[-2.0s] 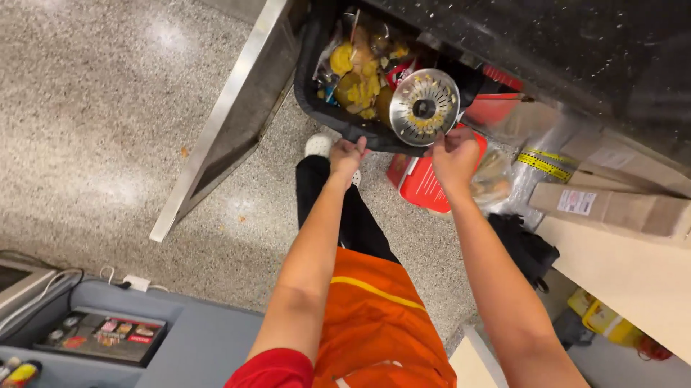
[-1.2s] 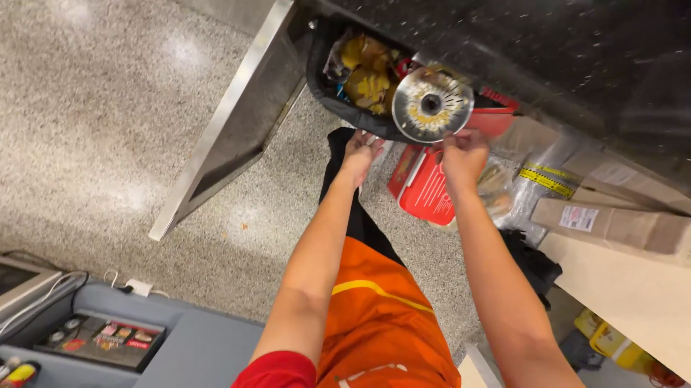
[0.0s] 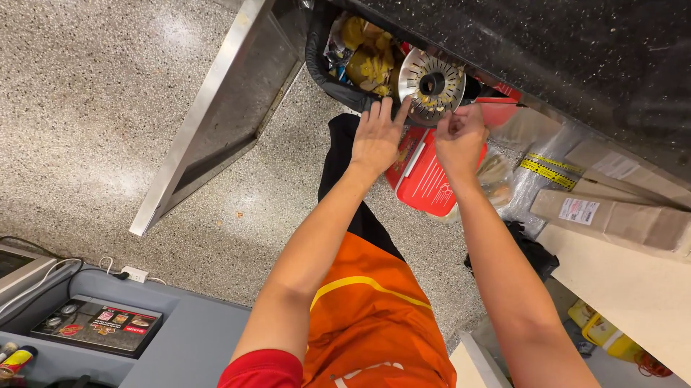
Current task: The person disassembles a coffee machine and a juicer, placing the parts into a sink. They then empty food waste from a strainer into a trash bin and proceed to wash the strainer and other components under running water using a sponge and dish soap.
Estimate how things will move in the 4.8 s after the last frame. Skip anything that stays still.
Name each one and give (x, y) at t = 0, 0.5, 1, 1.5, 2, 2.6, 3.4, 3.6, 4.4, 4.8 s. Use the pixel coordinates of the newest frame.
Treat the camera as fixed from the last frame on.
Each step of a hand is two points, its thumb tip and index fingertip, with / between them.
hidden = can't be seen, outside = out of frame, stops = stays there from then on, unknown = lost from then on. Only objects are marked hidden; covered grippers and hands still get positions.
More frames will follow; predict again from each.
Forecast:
round slotted metal juicer strainer: (432, 84) (430, 84) (435, 83) (440, 85) (410, 88) (397, 82) (418, 89) (426, 115) (407, 133) (416, 147)
stainless steel cabinet door: (222, 111) (222, 111) (222, 111) (222, 111) (222, 111) (222, 111) (222, 111) (222, 111) (222, 111) (291, 104)
left hand: (393, 146)/(410, 96) (393, 142)/(418, 96) (397, 145)/(419, 101) (387, 145)/(406, 89) (376, 162)/(368, 110) (319, 98)/(332, 93) (332, 122)/(344, 121) (342, 129)/(349, 131) (315, 130)/(314, 123) (267, 139)/(259, 134)
right hand: (446, 111)/(453, 116) (443, 112)/(452, 114) (449, 111)/(456, 115) (454, 112)/(462, 113) (433, 93)/(438, 91) (409, 93)/(410, 88) (447, 107)/(449, 107) (444, 142)/(444, 142) (431, 162)/(431, 160) (439, 177)/(437, 173)

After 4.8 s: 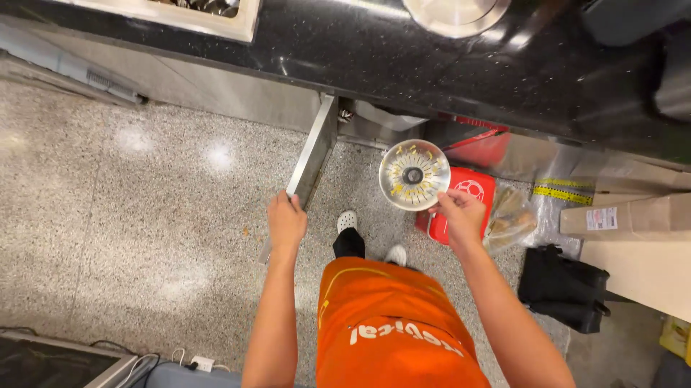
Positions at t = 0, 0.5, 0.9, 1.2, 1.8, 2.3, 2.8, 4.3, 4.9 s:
round slotted metal juicer strainer: (413, 175) (471, 201) (508, 223) (454, 201) (246, 157) (96, 98) (38, 28) outside outside
stainless steel cabinet door: (309, 167) (331, 132) (373, 130) (351, 130) (351, 130) hidden hidden hidden hidden
left hand: (295, 196)/(289, 195) (370, 171)/(355, 156) (416, 138)/(394, 123) (399, 172)/(396, 163) (238, 208)/(235, 211) (15, 145)/(25, 144) outside (78, 106)/(85, 107) (86, 123)/(87, 118)
right hand: (440, 194)/(437, 191) (497, 226)/(494, 222) (532, 249)/(528, 246) (487, 224)/(484, 223) (281, 165)/(281, 164) (131, 99)/(134, 101) (61, 25)/(66, 27) outside outside

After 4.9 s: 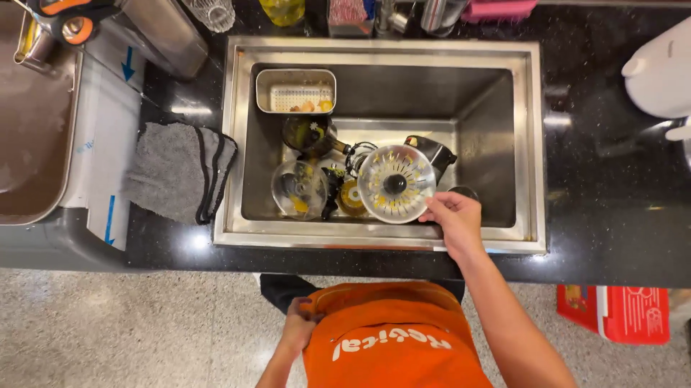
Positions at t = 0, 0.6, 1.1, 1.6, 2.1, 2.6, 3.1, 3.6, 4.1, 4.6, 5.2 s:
round slotted metal juicer strainer: (396, 184) (400, 182) (410, 182) (414, 181) (409, 185) (396, 196) (399, 197) (400, 192) (416, 157) (417, 144) (435, 152)
metal faucet lever: (397, 25) hidden hidden hidden hidden hidden hidden hidden (406, 35) (413, 38) (413, 38)
left hand: (322, 313)/(310, 299) (371, 296)/(364, 290) (447, 338)/(444, 329) (453, 354)/(446, 347) (380, 265)/(383, 271) (343, 185)/(344, 180) (368, 188)/(365, 181) (365, 194)/(362, 182) (421, 74)/(411, 74) (414, 72)/(413, 70) (402, 141)/(402, 132)
right hand: (429, 198)/(427, 196) (433, 200)/(431, 198) (442, 199)/(441, 198) (445, 197)/(445, 197) (442, 202)/(441, 201) (427, 209)/(425, 208) (432, 205)/(430, 204) (432, 202)/(428, 200) (446, 167)/(443, 164) (446, 154)/(443, 152) (469, 147)/(469, 143)

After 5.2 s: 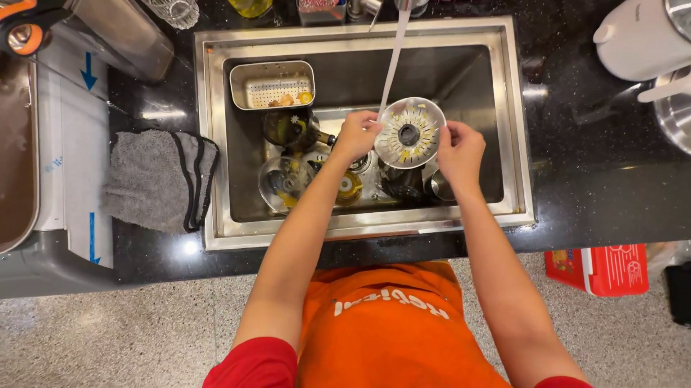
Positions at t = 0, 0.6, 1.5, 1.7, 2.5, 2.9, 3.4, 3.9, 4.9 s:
round slotted metal juicer strainer: (410, 134) (373, 137) (390, 129) (384, 127) (408, 132) (430, 134) (311, 92) (267, 81) (358, 118)
left hand: (377, 125)/(377, 116) (365, 119)/(345, 112) (375, 136)/(366, 115) (369, 120)/(363, 109) (366, 107)/(387, 102) (363, 101)/(389, 92) (272, 78)/(259, 63) (260, 99)/(244, 75) (284, 89)/(287, 80)
right hand: (443, 126)/(443, 123) (403, 139)/(399, 136) (424, 123)/(423, 120) (417, 128)/(414, 126) (439, 139)/(437, 136) (459, 148)/(457, 144) (335, 95)/(343, 99) (296, 84)/(296, 81) (388, 130)/(393, 131)

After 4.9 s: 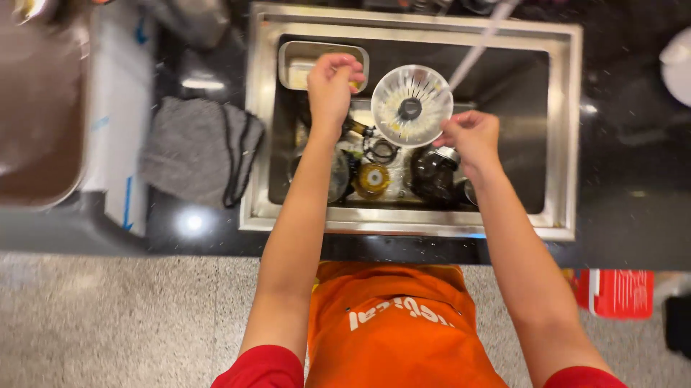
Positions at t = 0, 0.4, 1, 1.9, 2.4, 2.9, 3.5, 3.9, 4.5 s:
round slotted metal juicer strainer: (411, 106) (435, 155) (428, 150) (485, 123) (456, 120) (432, 128) (379, 73) (403, 72) (450, 131)
left hand: (343, 65)/(348, 57) (454, 96)/(465, 100) (439, 123)/(437, 113) (468, 125)/(456, 114) (457, 141)/(429, 95) (411, 122)/(403, 117) (371, 92)/(379, 85) (381, 90)/(381, 97) (430, 116)/(415, 111)
right hand: (442, 121)/(447, 123) (464, 158)/(466, 159) (458, 143)/(459, 143) (517, 136)/(518, 138) (476, 141)/(481, 141) (464, 138)/(455, 131) (372, 24)/(388, 22) (436, 69)/(437, 69) (483, 140)/(483, 137)

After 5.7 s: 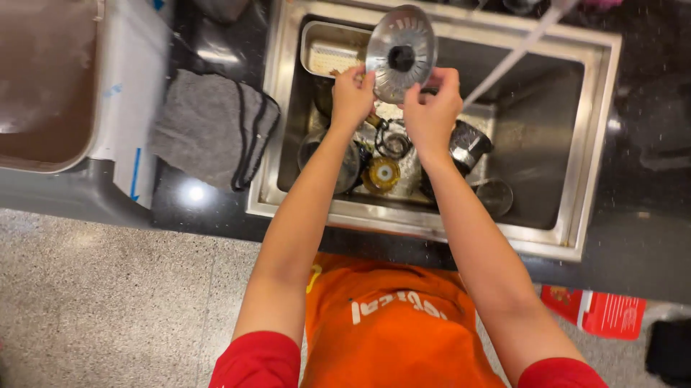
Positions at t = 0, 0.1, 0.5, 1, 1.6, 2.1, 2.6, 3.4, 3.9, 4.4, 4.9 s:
round slotted metal juicer strainer: (402, 54) (382, 44) (372, 35) (378, 30) (440, 94) (508, 113) (471, 120) (465, 128) (460, 117) (459, 113) (453, 124)
left hand: (379, 74)/(370, 66) (376, 78)/(365, 72) (371, 71)/(361, 53) (367, 67)/(348, 38) (346, 57)/(336, 62) (444, 110)/(446, 113) (445, 67)/(471, 88) (449, 131)/(471, 121) (448, 138)/(432, 88) (449, 106)/(443, 93) (452, 97)/(440, 106)
right hand: (413, 87)/(426, 75) (399, 69)/(410, 66) (390, 63)/(403, 60) (390, 63)/(405, 60) (452, 118)/(459, 118) (502, 141)/(517, 143) (495, 142)/(491, 136) (500, 121)/(483, 112) (487, 121)/(486, 104) (486, 122)/(476, 117) (483, 127)/(476, 124)

